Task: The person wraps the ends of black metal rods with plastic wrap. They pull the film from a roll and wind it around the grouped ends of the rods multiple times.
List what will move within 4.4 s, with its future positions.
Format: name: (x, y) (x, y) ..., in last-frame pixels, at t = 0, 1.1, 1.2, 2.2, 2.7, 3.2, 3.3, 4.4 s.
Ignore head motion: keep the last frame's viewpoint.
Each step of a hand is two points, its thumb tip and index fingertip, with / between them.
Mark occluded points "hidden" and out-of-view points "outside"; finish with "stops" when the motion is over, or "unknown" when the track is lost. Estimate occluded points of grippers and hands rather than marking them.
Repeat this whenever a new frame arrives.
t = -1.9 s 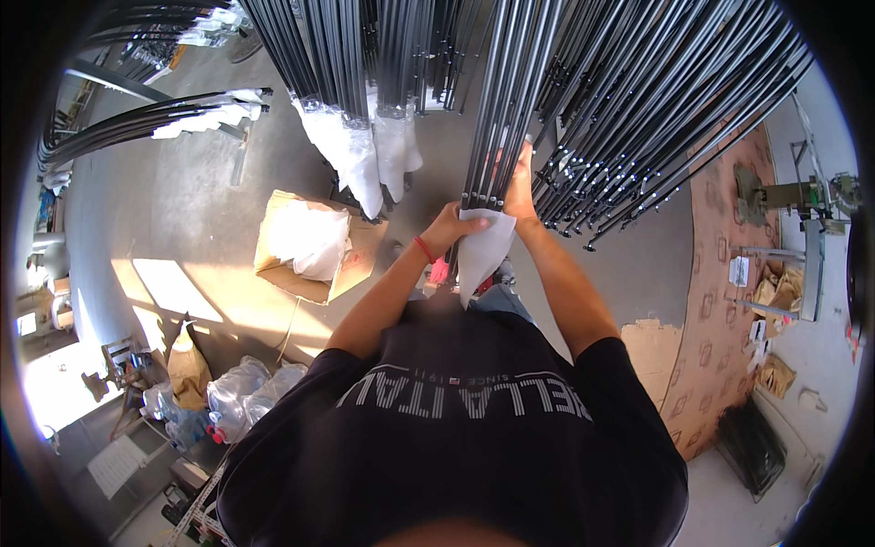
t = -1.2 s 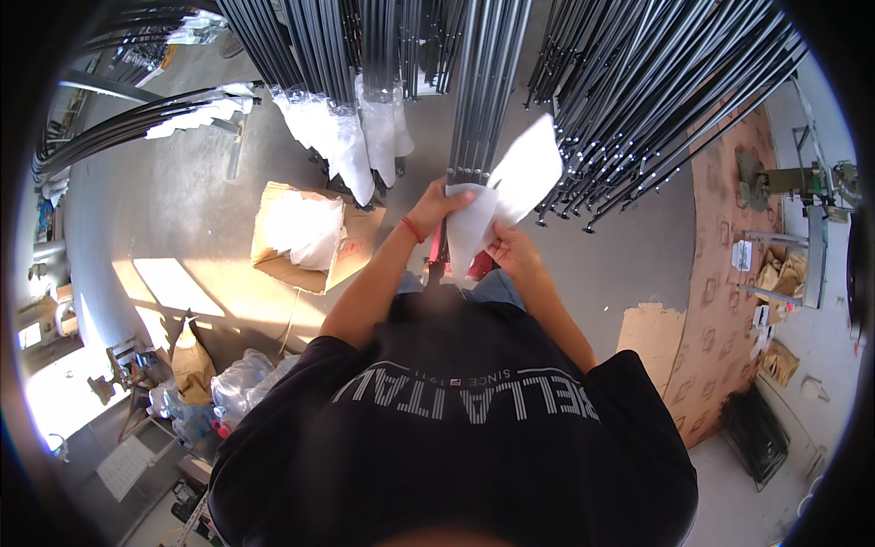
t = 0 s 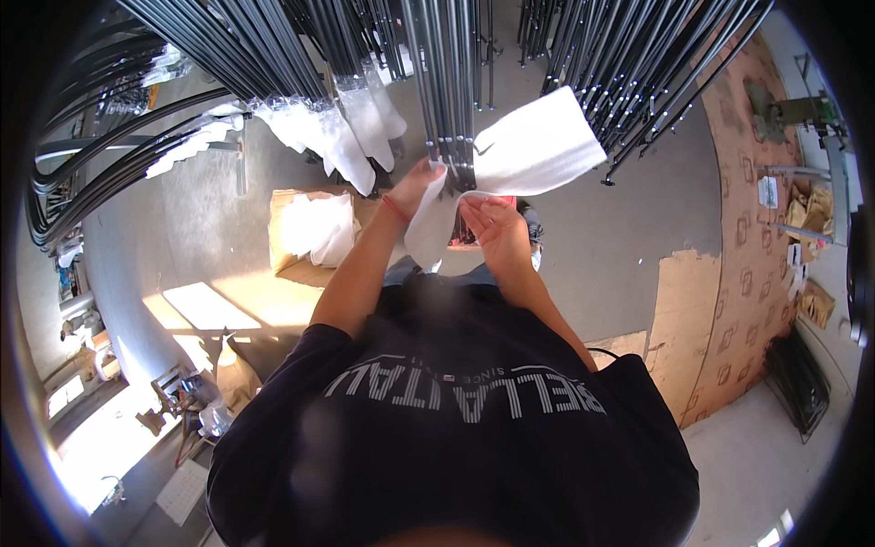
white foam wrapping sheet: (513, 161) (524, 152) (525, 150) (515, 158) (508, 159) (491, 175) (484, 184) (482, 182)
bundle of black metal rods: (446, 85) (453, 74) (455, 72) (442, 56) (441, 56) (449, 61) (452, 62) (484, 47)
left hand: (444, 168)/(462, 153) (472, 184)/(476, 159) (473, 180)/(475, 159) (461, 172)/(460, 157) (457, 181)/(459, 161) (467, 186)/(469, 173) (469, 187)/(471, 175) (488, 185)/(488, 160)
right hand: (483, 207)/(480, 196) (494, 174)/(503, 170) (497, 178)/(510, 170) (489, 194)/(491, 179) (513, 178)/(494, 168) (507, 146)/(490, 143) (477, 138)/(461, 139) (488, 186)/(498, 159)

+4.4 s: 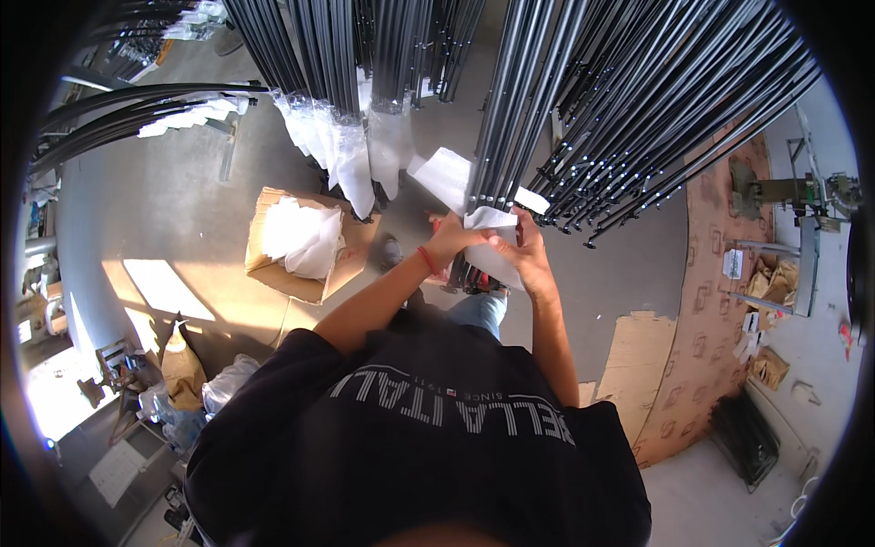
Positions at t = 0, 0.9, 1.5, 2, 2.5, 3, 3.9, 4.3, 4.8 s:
white foam wrapping sheet: (485, 230) (483, 223) (490, 198) (493, 197) (490, 223) (472, 218) (439, 254) (499, 224) (483, 223)
bundle of black metal rods: (520, 104) (535, 99) (527, 87) (523, 83) (515, 94) (488, 93) (477, 122) (473, 115) (473, 111)
left hand: (491, 233)/(493, 209) (436, 182)/(438, 175) (517, 216)/(512, 205) (493, 223)/(499, 207) (488, 184)/(494, 180) (466, 194)/(478, 185) (440, 203)/(443, 176) (444, 207)/(458, 186) (441, 207)/(468, 178)
right hand: (494, 236)/(505, 211) (491, 215)/(495, 208) (496, 214)/(491, 200) (512, 197)/(511, 204) (514, 201)/(509, 208) (476, 230)/(488, 222) (497, 205)/(476, 196) (501, 281)/(490, 272) (497, 232)/(490, 222)

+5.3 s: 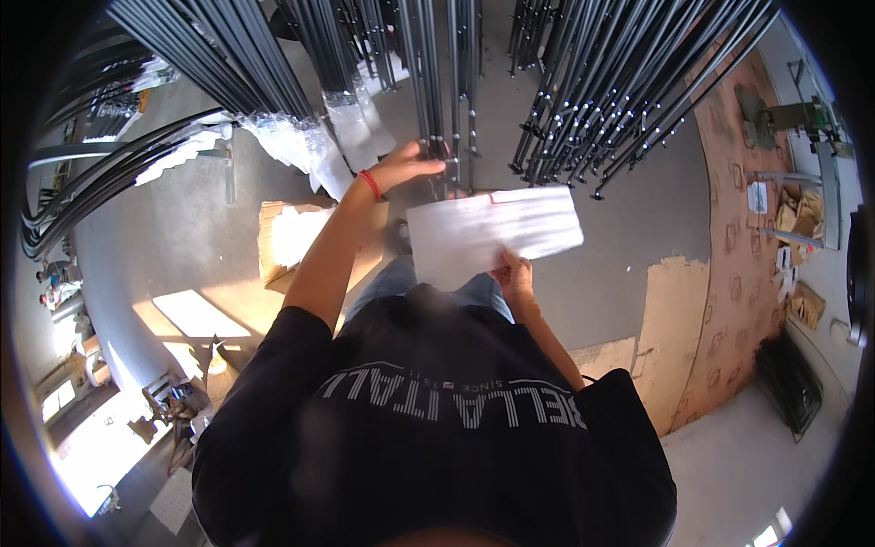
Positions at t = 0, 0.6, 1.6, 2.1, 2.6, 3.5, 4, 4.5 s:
white foam wrapping sheet: (492, 232) (512, 214) (463, 178) (462, 179) (482, 194) (469, 238) stops
bundle of black metal rods: (437, 89) (440, 80) (447, 48) (448, 65) (441, 65) (461, 84) stops
left hand: (442, 167)/(449, 155) (451, 234)/(452, 221) (437, 133)/(432, 130) (431, 142)/(422, 131) (426, 146)/(421, 137) (457, 173)/(455, 161) (453, 179)/(453, 173) (458, 173)/(470, 162)
right hand: (504, 250)/(500, 245) (499, 214)/(493, 216) (474, 163)/(479, 154) (469, 162)/(464, 152) (463, 155)/(461, 147) (466, 194)/(462, 184) (471, 205)/(467, 192) (465, 203)/(463, 189)

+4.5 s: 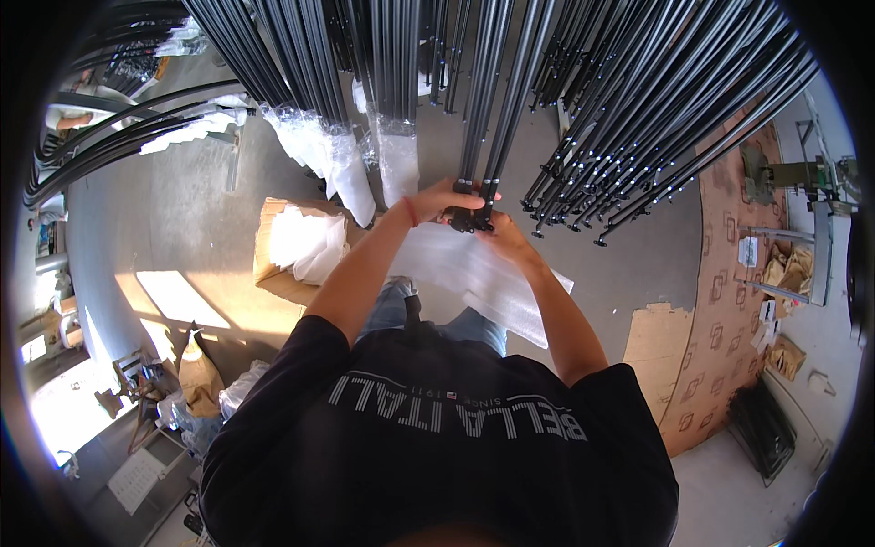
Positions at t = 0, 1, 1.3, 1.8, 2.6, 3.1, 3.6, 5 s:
white foam wrapping sheet: (476, 273) (458, 277) (457, 278) (456, 279) (466, 266) (461, 255) (465, 251) (444, 241)
bundle of black metal rods: (496, 109) (490, 126) (486, 133) (490, 136) (500, 137) (498, 124) (498, 112) (491, 96)
left hand: (478, 204)/(489, 194) (440, 254)/(474, 199) (437, 253)/(472, 197) (444, 256)/(471, 193) (454, 216)/(461, 213) (452, 193)/(473, 175) (459, 207)/(466, 193) (437, 200)/(434, 198)
right hand: (476, 233)/(475, 219) (478, 238)/(477, 230) (479, 244)/(475, 227) (467, 241)/(470, 228) (479, 240)/(482, 224) (488, 238)/(488, 218) (480, 239)/(484, 226) (492, 195)/(492, 198)

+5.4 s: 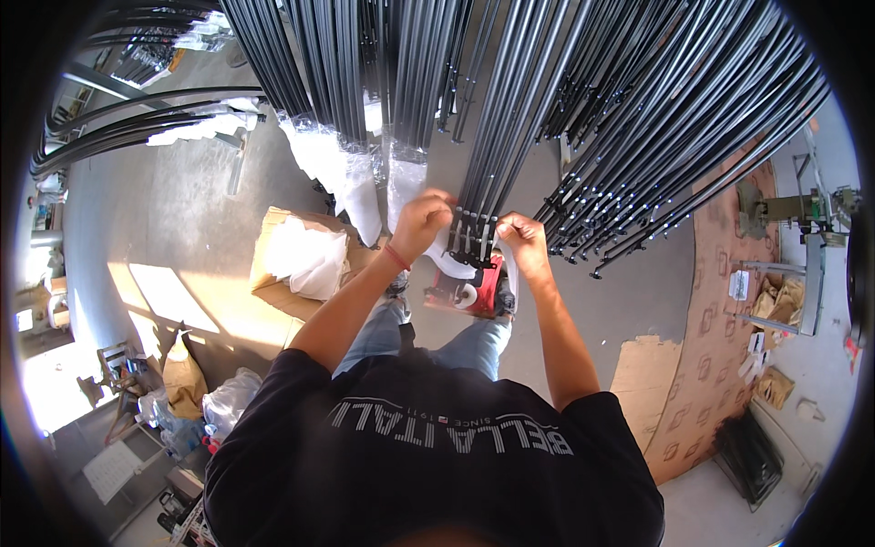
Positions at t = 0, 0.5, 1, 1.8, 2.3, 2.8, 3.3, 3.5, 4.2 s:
white foam wrapping sheet: (451, 261) (452, 268) (452, 269) (437, 268) (426, 268) (453, 280) (471, 276) (477, 278) (470, 257)
left hand: (448, 215)/(446, 215) (444, 214)/(442, 214) (445, 222)/(440, 221) (443, 229)/(439, 227) (437, 228)/(434, 225) (439, 264)/(456, 217) (468, 251)/(464, 217) (481, 247)/(468, 218) (481, 245)/(473, 222)
right hand: (497, 225)/(496, 231) (495, 219)/(496, 230) (499, 211)/(499, 222) (483, 236)/(478, 212) (472, 235)/(468, 210) (474, 252)/(473, 209) (482, 244)/(479, 216) (488, 247)/(481, 224) (460, 261)/(486, 235)

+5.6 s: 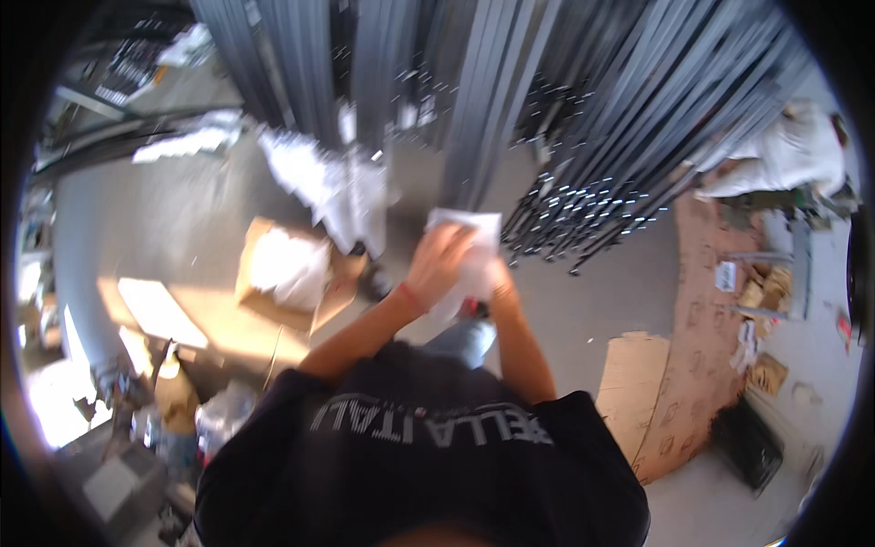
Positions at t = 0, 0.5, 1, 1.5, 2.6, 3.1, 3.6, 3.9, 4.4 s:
white foam wrapping sheet: (468, 253) (468, 267) (461, 265) (462, 263) (458, 270) (456, 262) (460, 252) stops
bundle of black metal rods: (489, 107) (499, 15) (489, 115) (478, 133) (468, 146) (465, 139) (471, 136) (469, 134) (463, 133)
left hand: (463, 249)/(465, 228) (466, 241)/(476, 224) (475, 235)/(482, 224) (459, 222)/(468, 218) (451, 224)/(466, 211) (456, 218)/(471, 216) (463, 220)/(475, 217) (460, 217)/(472, 214) (458, 214)/(471, 212)
right hand: (447, 264)/(442, 256) (481, 248)/(474, 238) (494, 226)/(497, 238) (488, 209)/(483, 217) (451, 226)/(438, 231) (483, 241)/(467, 248) (481, 279)/(471, 275) (477, 271)/(471, 268) (478, 283)/(465, 280)

